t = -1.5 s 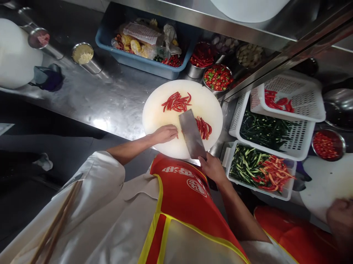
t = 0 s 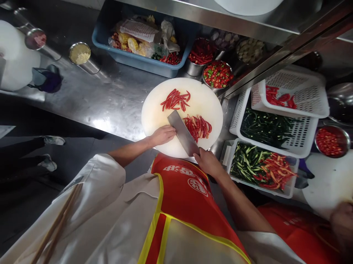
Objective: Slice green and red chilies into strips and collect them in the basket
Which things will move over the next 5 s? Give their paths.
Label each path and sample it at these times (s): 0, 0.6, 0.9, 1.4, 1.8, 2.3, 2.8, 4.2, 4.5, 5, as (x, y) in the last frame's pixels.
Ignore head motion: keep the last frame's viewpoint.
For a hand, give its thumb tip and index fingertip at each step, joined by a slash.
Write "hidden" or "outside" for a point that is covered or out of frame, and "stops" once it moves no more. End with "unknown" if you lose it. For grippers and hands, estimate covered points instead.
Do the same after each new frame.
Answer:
steel cleaver: (184, 135) (187, 142) (193, 141) (192, 140) (193, 141) (187, 133) (182, 146) (194, 138) (190, 143) (195, 147)
left hand: (176, 136)/(176, 137) (160, 106)/(162, 103) (163, 128)/(163, 131) (179, 135)/(180, 137) (179, 135)/(179, 137) (178, 136)/(179, 137) (162, 111)/(165, 112) (167, 110)/(172, 107) (167, 122)/(169, 124) (178, 138)/(179, 139)
right hand: (197, 154)/(199, 156) (198, 162)/(198, 166) (201, 161)/(202, 163) (203, 161)/(204, 164) (208, 161)/(210, 165) (199, 152)/(201, 155) (196, 165)/(197, 169) (201, 160)/(202, 163) (200, 163)/(201, 166) (207, 166)/(208, 168)

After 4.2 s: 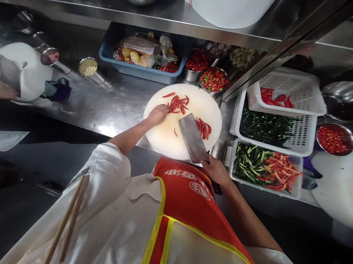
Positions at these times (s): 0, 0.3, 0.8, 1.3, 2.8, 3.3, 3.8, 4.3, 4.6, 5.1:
steel cleaver: (194, 139) (190, 145) (195, 148) (196, 138) (188, 151) (189, 145) (185, 136) (188, 149) (192, 142) (190, 143)
red chili: hidden hidden hidden hidden hidden hidden hidden (171, 108) (175, 135) (177, 135)
left hand: (166, 114)/(172, 111) (168, 125)/(169, 127) (179, 140)/(179, 142) (173, 121)/(176, 121) (175, 114)/(176, 116) (177, 140)/(177, 141) (177, 137)/(178, 139) (169, 112)/(168, 112) (172, 133)/(173, 135) (176, 136)/(178, 136)
right hand: (202, 161)/(203, 164) (201, 164)/(202, 168) (208, 167)/(209, 169) (204, 159)/(205, 162) (202, 170)/(203, 175) (202, 166)/(203, 169) (195, 155)/(197, 158) (201, 169)/(202, 173) (201, 163)/(202, 165) (204, 163)/(206, 167)

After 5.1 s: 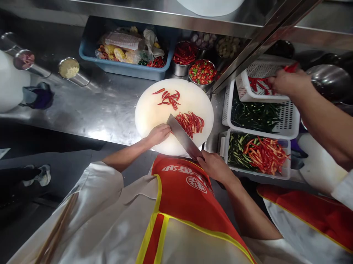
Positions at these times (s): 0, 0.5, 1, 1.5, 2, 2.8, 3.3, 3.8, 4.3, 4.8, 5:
steel cleaver: (185, 139) (179, 129) (185, 139) (185, 139) (176, 131) (186, 137) (188, 141) (183, 140) (189, 138) (186, 137) (184, 136)
red chili: hidden hidden (165, 109) (172, 133) (169, 132) hidden hidden hidden hidden hidden hidden
left hand: (170, 132)/(172, 133) (171, 133)/(172, 133) (161, 110)/(164, 111) (171, 133)/(171, 134) (169, 132)/(170, 135) (172, 128)/(172, 130) (171, 128)/(171, 132) (172, 129)/(171, 132) (170, 110)/(174, 111) (169, 127)/(171, 128) (170, 132)/(171, 134)
right hand: (200, 157)/(202, 160) (192, 147)/(193, 149) (197, 158)/(198, 162) (198, 157)/(199, 161) (188, 151)/(190, 153) (196, 158)/(198, 161) (196, 161)/(198, 165) (189, 159)/(189, 162) (194, 158)/(195, 163) (191, 158)/(190, 158) (190, 159)/(187, 154)

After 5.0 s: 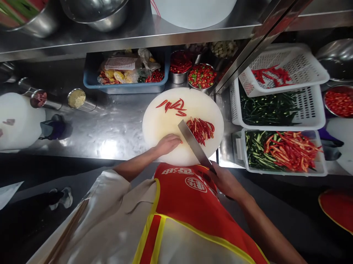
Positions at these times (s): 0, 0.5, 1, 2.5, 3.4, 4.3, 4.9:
steel cleaver: (196, 146) (198, 150) (188, 139) (197, 149) (192, 152) (187, 137) (196, 143)
left hand: (180, 144)/(182, 144) (180, 142)/(181, 143) (181, 143)/(181, 144) (180, 140)/(182, 141) (171, 117)/(174, 119) (179, 138)/(178, 141) (178, 132)/(180, 134)
right hand: (208, 171)/(203, 165) (213, 173)/(214, 175) (202, 162)/(203, 164) (211, 172)/(210, 175) (205, 172)/(204, 176) (200, 160)/(201, 163) (208, 163)/(208, 168)

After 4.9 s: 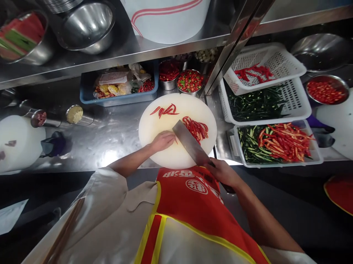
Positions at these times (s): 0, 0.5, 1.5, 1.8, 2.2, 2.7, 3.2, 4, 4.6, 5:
steel cleaver: (191, 144) (193, 150) (192, 152) (186, 140) (189, 156) (194, 145) (191, 148) (187, 156) (187, 148) (179, 139)
red chili: hidden hidden hidden hidden hidden (172, 119) (172, 119) (173, 117) (174, 140) (174, 141)
red chili: hidden hidden hidden hidden (177, 109) (174, 138) (177, 140) hidden hidden hidden
left hand: (173, 136)/(175, 138) (169, 116)/(172, 116) (174, 145)/(177, 146) (173, 145)/(176, 146) (175, 109)/(179, 110) (173, 135)/(176, 137) (177, 143)/(178, 143) (172, 118)/(173, 120) (174, 143)/(176, 144) (174, 143)/(176, 144)
right hand: (204, 163)/(205, 168) (206, 171)/(206, 174) (202, 168)/(204, 173) (197, 159)/(198, 163) (205, 173)/(207, 179) (204, 166)/(206, 171) (205, 170)/(206, 174) (202, 175)/(203, 180) (202, 169)/(203, 173) (193, 159)/(195, 162)

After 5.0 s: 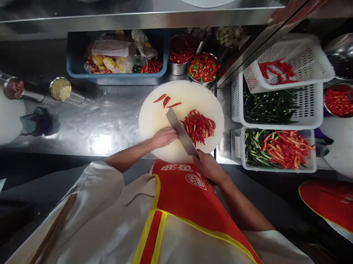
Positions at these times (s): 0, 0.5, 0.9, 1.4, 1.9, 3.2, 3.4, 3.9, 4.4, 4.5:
steel cleaver: (183, 134) (183, 133) (203, 140) (198, 140) (195, 149) (196, 138) (189, 142) (182, 131) (189, 148) (195, 141)
red chili: (166, 101) (166, 101) (166, 101) (166, 101) (166, 101) (166, 101) (166, 101) (166, 101) (168, 103) (170, 113)
red chili: (174, 105) (174, 105) (174, 105) (174, 105) (174, 105) (177, 136) (180, 135) (178, 135) hidden hidden
left hand: (177, 138)/(178, 139) (177, 139)/(179, 139) (179, 116)/(181, 117) (169, 126)/(170, 128) (176, 140)/(178, 141) (173, 136)/(175, 135) (176, 139)/(178, 139) (176, 139)/(178, 140) (168, 104)/(168, 107) (170, 115)/(170, 118)
right hand: (196, 157)/(197, 160) (197, 157)/(197, 159) (213, 167)/(213, 174) (207, 164)/(207, 169) (211, 170)/(211, 176) (206, 163)/(206, 167) (203, 166)/(203, 170) (196, 154)/(196, 157) (203, 168)/(203, 172) (205, 164)/(206, 170)

